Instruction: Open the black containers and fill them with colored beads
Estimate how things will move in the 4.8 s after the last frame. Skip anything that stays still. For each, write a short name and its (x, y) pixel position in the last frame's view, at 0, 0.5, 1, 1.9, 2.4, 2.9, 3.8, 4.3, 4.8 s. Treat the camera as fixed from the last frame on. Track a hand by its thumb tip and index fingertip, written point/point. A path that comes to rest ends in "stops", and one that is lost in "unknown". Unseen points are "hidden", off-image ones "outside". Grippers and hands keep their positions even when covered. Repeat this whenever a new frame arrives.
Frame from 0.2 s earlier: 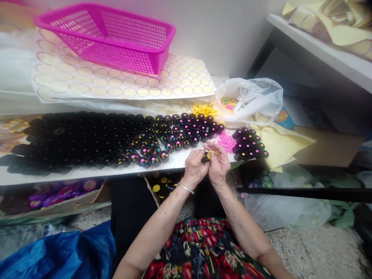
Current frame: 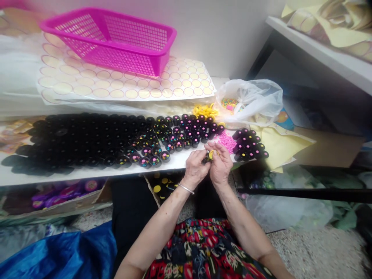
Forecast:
small black container: (206, 158) (206, 155) (207, 154) (206, 156) (206, 156) (193, 161) (192, 170) (194, 174) (194, 180)
yellow round lid: (211, 155) (217, 152) (221, 157) (214, 152) (211, 149) (204, 152) (197, 168) (199, 172) (201, 177)
left hand: (208, 160)/(209, 155) (208, 159)/(207, 149) (209, 164)/(209, 163) (205, 160)/(204, 152) (207, 160)/(209, 156) (198, 167)/(195, 159) (199, 175)/(202, 167) (202, 179)/(203, 171) (198, 184)/(202, 177)
right hand: (215, 152)/(217, 146) (219, 151)/(221, 146) (218, 160)/(221, 151) (211, 157)/(205, 145) (213, 154)/(205, 144) (208, 158)/(201, 148) (201, 173)/(192, 164) (203, 177)/(195, 171) (199, 184)/(195, 177)

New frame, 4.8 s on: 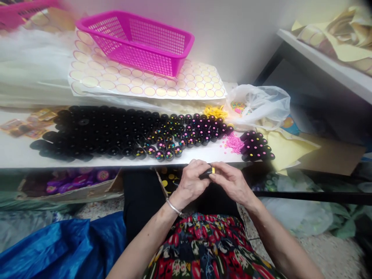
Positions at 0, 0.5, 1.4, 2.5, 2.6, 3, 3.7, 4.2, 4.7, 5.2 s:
small black container: (207, 173) (207, 180) (208, 196) (209, 187) (206, 187) (207, 191) (203, 199) (201, 197) (195, 197) hidden
yellow round lid: (213, 170) (211, 180) (209, 204) (210, 194) (208, 194) (208, 200) (204, 208) (203, 196) (199, 193) hidden
left hand: (210, 178)/(214, 171) (207, 168)/(210, 177) (221, 194)/(211, 179) (216, 203)/(209, 188) (214, 201)/(208, 186) (205, 199)/(203, 185) (208, 212)/(203, 191) (210, 206)/(207, 189) (200, 200)/(201, 197) (180, 182)/(181, 175)
right hand: (212, 176)/(208, 170) (212, 186)/(205, 173) (210, 214)/(202, 182) (207, 200)/(205, 185) (208, 202)/(204, 180) (207, 209)/(203, 179) (204, 209)/(198, 194) (204, 187)/(201, 186) (200, 197)/(197, 199) (186, 182)/(182, 179)

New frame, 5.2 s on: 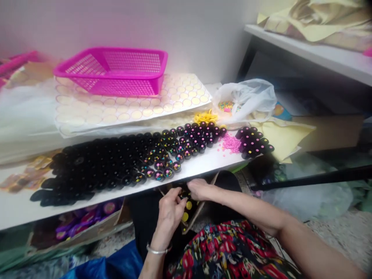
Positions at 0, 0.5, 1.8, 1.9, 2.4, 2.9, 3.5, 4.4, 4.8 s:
left hand: (187, 198)/(187, 190) (206, 167)/(206, 165) (210, 168)/(205, 160) (209, 168)/(206, 161) (209, 165)/(207, 163) (208, 167)/(207, 166) (207, 166)/(208, 164) (205, 167)/(202, 166) (202, 168)/(202, 165)
right hand: (193, 195)/(190, 193) (213, 168)/(210, 171) (227, 157)/(225, 159) (227, 156)/(225, 159) (212, 153)/(209, 156) (195, 148)/(195, 153) (202, 148)/(206, 149) (209, 153)/(208, 157) (196, 149)/(195, 152)

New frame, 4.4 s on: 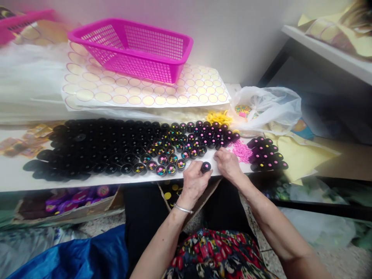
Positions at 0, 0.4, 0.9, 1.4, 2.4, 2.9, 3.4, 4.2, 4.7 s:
small black container: (206, 167) (206, 168) (206, 167) (206, 167) (206, 165) (214, 164) (214, 167) (214, 171) (213, 171)
yellow round lid: hidden hidden hidden hidden hidden (227, 154) (218, 165) (216, 167) (214, 168)
left hand: (210, 171)/(208, 169) (207, 171)/(208, 168) (207, 171)/(207, 170) (209, 169)/(207, 168) (211, 168)/(208, 165) (218, 171)/(215, 169) (212, 164)/(212, 162) (215, 160)/(215, 162) (215, 158)/(214, 165)
right hand: (216, 156)/(214, 160) (204, 149)/(203, 152) (202, 149)/(203, 153) (222, 131)/(218, 133) (241, 131)/(238, 131) (232, 154)/(233, 152) (219, 162)/(222, 163) (217, 159)/(217, 163) (215, 159)/(214, 163)

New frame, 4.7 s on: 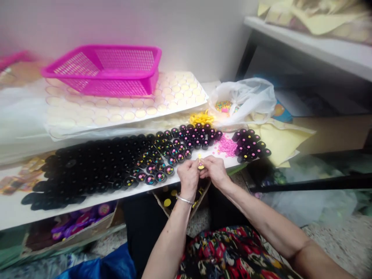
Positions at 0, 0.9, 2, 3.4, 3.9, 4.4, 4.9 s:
small black container: (201, 170) (204, 165) (211, 195) hidden hidden hidden hidden
yellow round lid: (201, 167) (203, 163) (211, 200) hidden hidden hidden hidden
cardboard box of yellow-lidded containers: (178, 199) (178, 199) (178, 199) (182, 197) (183, 201) (197, 202) (209, 208)
left hand: (200, 159)/(201, 165) (209, 167)/(207, 164) (211, 207)/(212, 203) (178, 211)/(171, 209) (178, 220)/(177, 214) (198, 221)/(194, 213) (196, 217)/(189, 208)
right hand: (200, 160)/(201, 163) (203, 153)/(202, 158) (207, 217)/(201, 198) unknown

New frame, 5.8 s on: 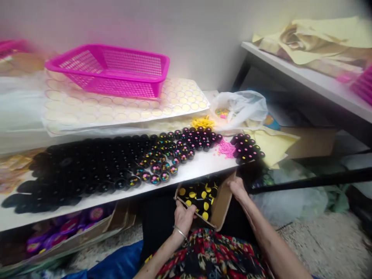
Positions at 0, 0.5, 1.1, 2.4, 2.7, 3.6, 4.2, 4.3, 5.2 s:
cardboard box of yellow-lidded containers: (205, 201) (205, 204) (200, 208) (211, 203) stops
small black container: (173, 170) (173, 170) hidden (202, 172) (202, 170) (202, 167) stops
left hand: (193, 205)/(187, 199) (196, 221)/(187, 208) (179, 183)/(172, 171) (201, 176)/(203, 165) (204, 174)/(203, 164) (207, 170)/(204, 165) (205, 169)/(203, 165) (205, 169)/(203, 165) (202, 174)/(200, 165)
right hand: (228, 183)/(226, 181) (226, 185)/(225, 181) (216, 194)/(218, 194) (209, 166)/(208, 167) (210, 163)/(208, 166) (220, 158)/(217, 159) (215, 124)/(213, 123) (216, 123)/(214, 123) (216, 153)/(214, 154)

